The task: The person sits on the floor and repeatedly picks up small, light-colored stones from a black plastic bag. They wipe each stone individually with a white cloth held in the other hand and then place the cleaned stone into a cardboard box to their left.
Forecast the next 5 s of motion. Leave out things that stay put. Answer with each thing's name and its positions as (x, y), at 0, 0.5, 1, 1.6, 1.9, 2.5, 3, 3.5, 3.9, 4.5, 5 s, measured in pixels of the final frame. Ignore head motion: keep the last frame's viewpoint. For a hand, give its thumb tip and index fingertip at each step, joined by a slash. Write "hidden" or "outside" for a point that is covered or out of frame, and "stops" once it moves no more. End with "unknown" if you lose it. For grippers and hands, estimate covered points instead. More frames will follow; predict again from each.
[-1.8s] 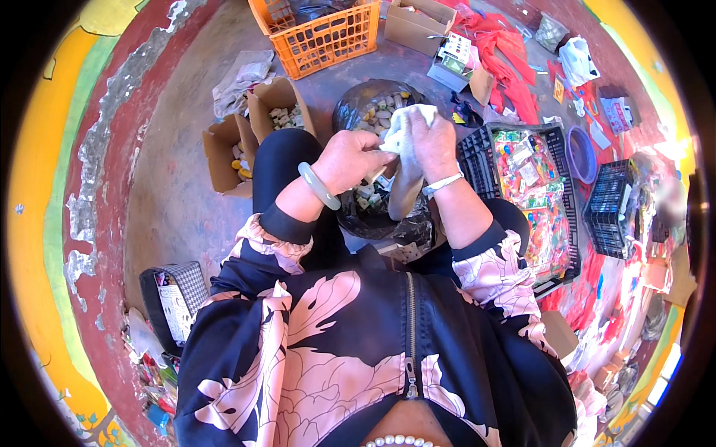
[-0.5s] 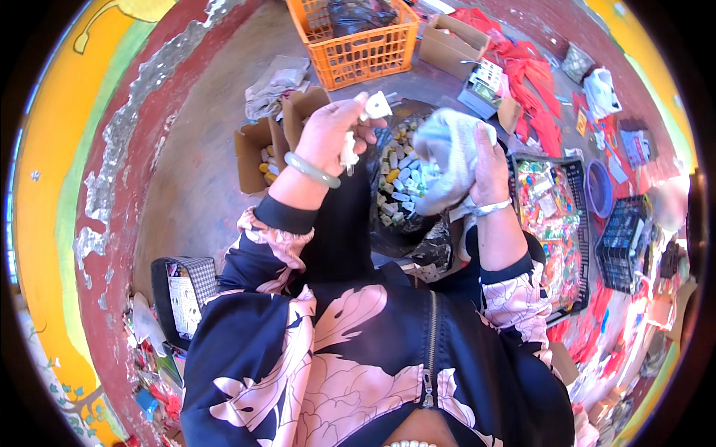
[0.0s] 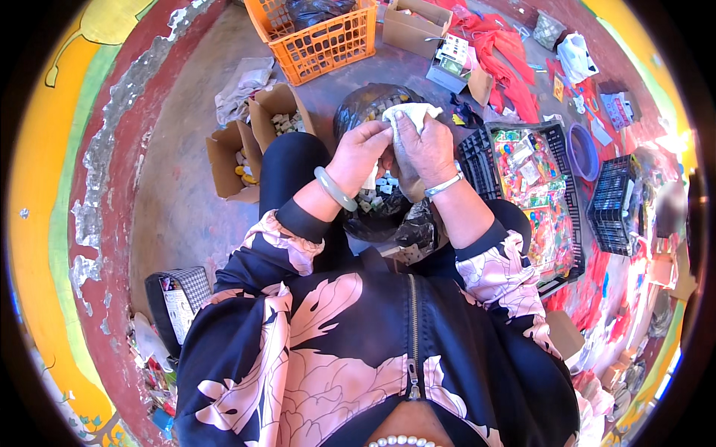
white cloth with blue stripes: (407, 134) (416, 149) (412, 155) (391, 133) (404, 154) (416, 157) (462, 139) (494, 139) (503, 148) (506, 148) (506, 162)
small white blocky piece: (348, 111) (363, 128) (286, 124) hidden hidden hidden hidden hidden hidden hidden hidden
small white piece with green tip: (370, 177) (340, 170) (351, 148) (365, 122) (388, 125) (370, 130) (274, 106) hidden hidden hidden hidden
left hand: (390, 132)/(398, 135) (347, 126)/(351, 129) (271, 110)/(282, 111) (368, 126)/(370, 120) (390, 136)/(393, 124) (359, 141)/(361, 131) (275, 110)/(281, 110) (366, 154)/(363, 150) (401, 180)/(398, 160) (413, 183)/(414, 173) (368, 190)/(377, 184)
right hand: (398, 117)/(409, 120) (427, 109)/(431, 116) (429, 102)/(421, 106) (385, 124)/(387, 116) (406, 118)/(401, 117) (428, 113)/(421, 120) (502, 95)/(492, 94) (541, 109)/(530, 104) (552, 123)/(539, 113) (523, 122)/(501, 117) (545, 133)/(533, 123)

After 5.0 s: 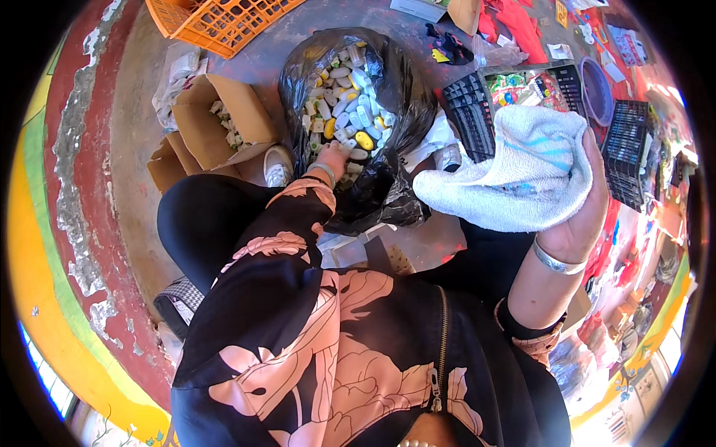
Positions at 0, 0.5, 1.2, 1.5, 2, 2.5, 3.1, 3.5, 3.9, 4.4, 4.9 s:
white cloth with blue stripes: (515, 173) (479, 160) (349, 171) (368, 159) (357, 147) (365, 153) (362, 144) (354, 147) (325, 120) (363, 148) (337, 106)
small pale blocky piece: hidden (335, 109) (275, 113) (331, 111) (299, 105) (334, 112) (197, 125) hidden hidden hidden hidden
small white piece with green tip: hidden (337, 125) hidden hidden hidden hidden (214, 142) (267, 128) (287, 130) (321, 136) (308, 113)
small white piece with green tip: hidden (323, 144) (298, 177) (307, 191) hidden hidden (225, 151) (256, 177) (309, 175) (302, 195) (293, 183)
left hand: (340, 161)/(350, 151) (331, 117)/(343, 93) (287, 116)/(275, 84) (316, 123)/(322, 113) (313, 126)/(298, 110) (338, 132)/(336, 119) (199, 130)/(207, 125) (252, 135)/(257, 113) (302, 127)/(316, 116) (313, 143)/(321, 119) (296, 128)/(315, 129)
right hand: (583, 133)/(565, 114) (555, 105)/(536, 95) (324, 143)/(319, 105) (354, 98)/(359, 78) (353, 110)/(335, 90) (344, 112)/(351, 88) (342, 88)/(352, 80) (346, 85)/(343, 83) (315, 134)/(336, 111) (341, 108)/(351, 86) (325, 124)/(332, 83)

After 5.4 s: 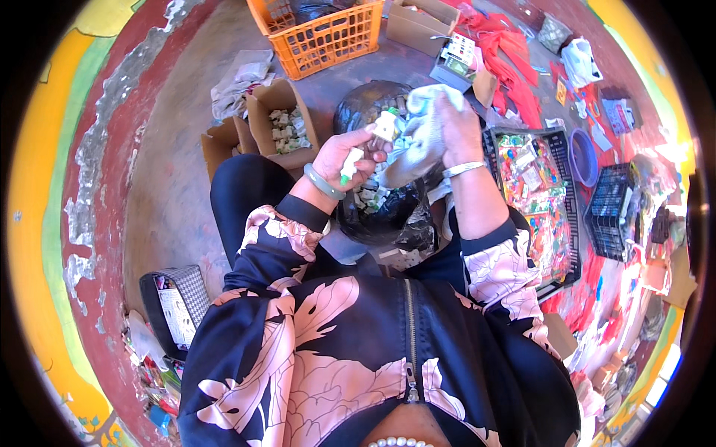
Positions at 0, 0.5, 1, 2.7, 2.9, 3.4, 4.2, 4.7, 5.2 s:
white cloth with blue stripes: (422, 134) (420, 152) (419, 136) (484, 136) (486, 139) (500, 149) (488, 150) (466, 145) (434, 140)
small white piece with green tip: (386, 125) (284, 121) hidden hidden hidden hidden hidden hidden hidden
small white piece with green tip: (350, 165) (363, 143) (376, 122) hidden hidden hidden hidden hidden hidden
white oval stone: hidden hidden hidden hidden hidden hidden (387, 133) (428, 130) (431, 152)
small white piece with green tip: hidden hidden hidden hidden hidden hidden (388, 150) (404, 169) (409, 191)
left hand: (368, 128)/(387, 128) (264, 118)/(270, 115) (372, 124)/(371, 96) (330, 123)/(334, 125) (373, 165)/(370, 165) (362, 183)/(360, 176) (384, 135)/(393, 137) (419, 142)/(426, 141) (431, 164)/(440, 159)
right hand: (437, 95)/(432, 92) (433, 101)/(426, 103) (425, 107)/(417, 102) (516, 108)/(512, 100) (517, 114)/(512, 104) (527, 130)/(522, 119) (510, 127)/(505, 119) (474, 118)/(463, 114) (443, 116)/(442, 114)

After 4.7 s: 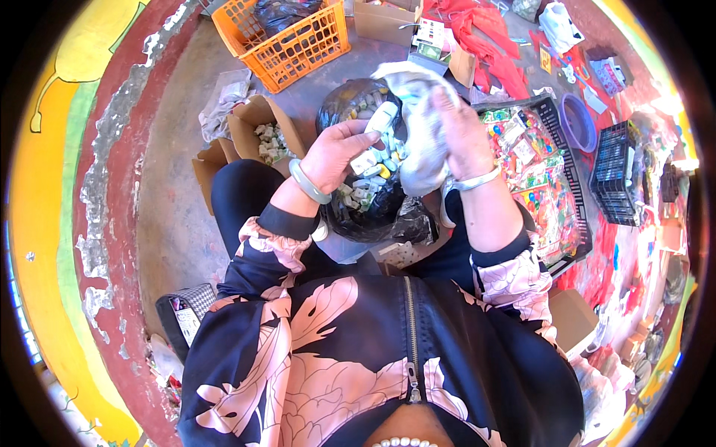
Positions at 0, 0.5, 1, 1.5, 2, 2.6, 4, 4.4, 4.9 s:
white cloth with blue stripes: (423, 125) (391, 127) (372, 109) (401, 151) (404, 151) (401, 155) (397, 157) (356, 122) (420, 131)
white oval stone: (381, 118) (387, 140) (380, 130) (373, 120) (183, 177) hidden hidden hidden hidden
small white piece with green tip: (365, 162) (372, 183) (361, 175) (350, 167) (189, 203) (197, 180) (356, 139) (333, 136) (313, 133)
left hand: (374, 133)/(384, 130) (389, 152)/(399, 146) (374, 145)/(373, 124) (355, 134)/(365, 129) (181, 187)/(189, 186) (190, 182)/(196, 172) (348, 149)/(352, 140) (343, 144)/(357, 148) (301, 137)/(316, 137)
right hand: (424, 95)/(414, 95) (394, 101)/(395, 100) (374, 114)/(381, 106) (410, 90)/(401, 94) (419, 90)/(409, 94) (405, 99)/(401, 101) (394, 96)/(394, 106) (357, 131)/(362, 116) (441, 79)/(428, 82)

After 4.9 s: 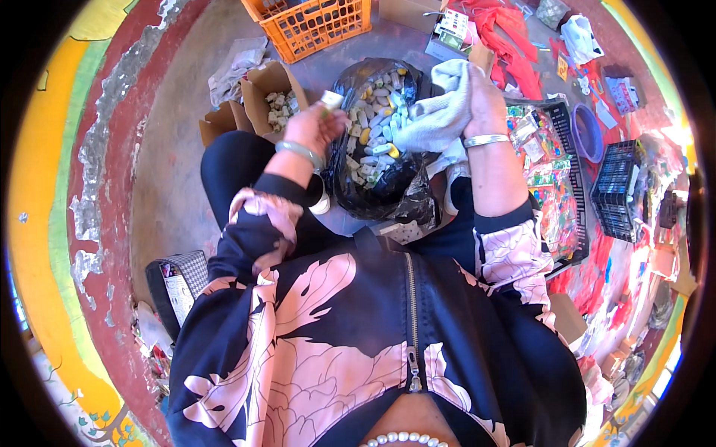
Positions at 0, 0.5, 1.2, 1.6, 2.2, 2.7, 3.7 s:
white cloth with blue stripes: (440, 112) (464, 112) (487, 125) (482, 127) (461, 118) (398, 105) (374, 125)
white oval stone: hidden hidden hidden hidden (387, 104) (377, 111) (348, 135)
small white piece with green tip: hidden hidden hidden hidden (397, 128) (392, 170) hidden
left hand: (318, 104)/(332, 106) (284, 97)/(291, 99) (378, 158)/(374, 144) (389, 158)/(384, 152) (382, 91)/(405, 104) (391, 126)/(407, 135) (348, 148)/(346, 128)
right hand: (467, 65)/(453, 66) (505, 71)/(488, 66) (525, 94)/(503, 81) (517, 95)/(497, 84) (493, 76)/(471, 74) (395, 115)/(398, 104) (367, 98)/(369, 98)

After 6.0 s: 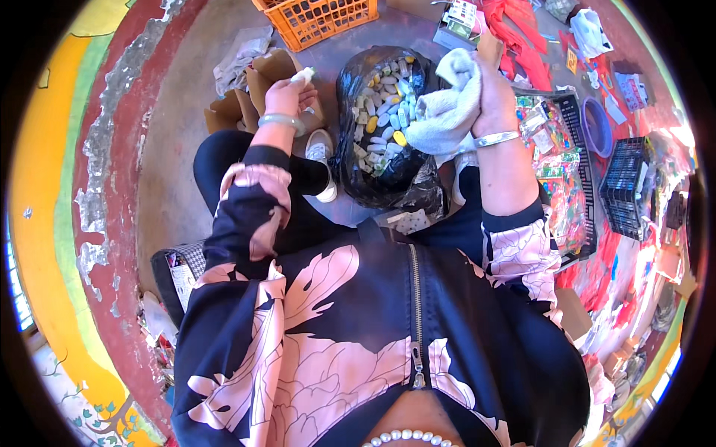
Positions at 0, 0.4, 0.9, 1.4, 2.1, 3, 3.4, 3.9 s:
white cloth with blue stripes: (447, 106) (480, 110) (492, 113) (496, 115) (486, 113) (429, 121) (421, 111) (419, 126)
small white piece with green dot: hidden hidden hidden hidden (399, 106) (384, 102) (374, 99) (371, 103)
pale rounded stone: hidden hidden hidden hidden (398, 118) (402, 105) (404, 97) (401, 96)
left hand: (302, 80)/(304, 77) (270, 85)/(272, 87) (377, 137)/(376, 134) (376, 160)/(378, 148) (393, 104)/(409, 99) (396, 110)/(395, 97) (404, 109)/(400, 95) (403, 109)/(399, 91)
right hand: (464, 57)/(452, 61) (517, 61)/(501, 57) (531, 72)/(515, 62) (532, 84)/(511, 72) (514, 73)/(501, 67) (428, 79)/(414, 81) (418, 84)/(411, 79) (419, 82)/(410, 78)

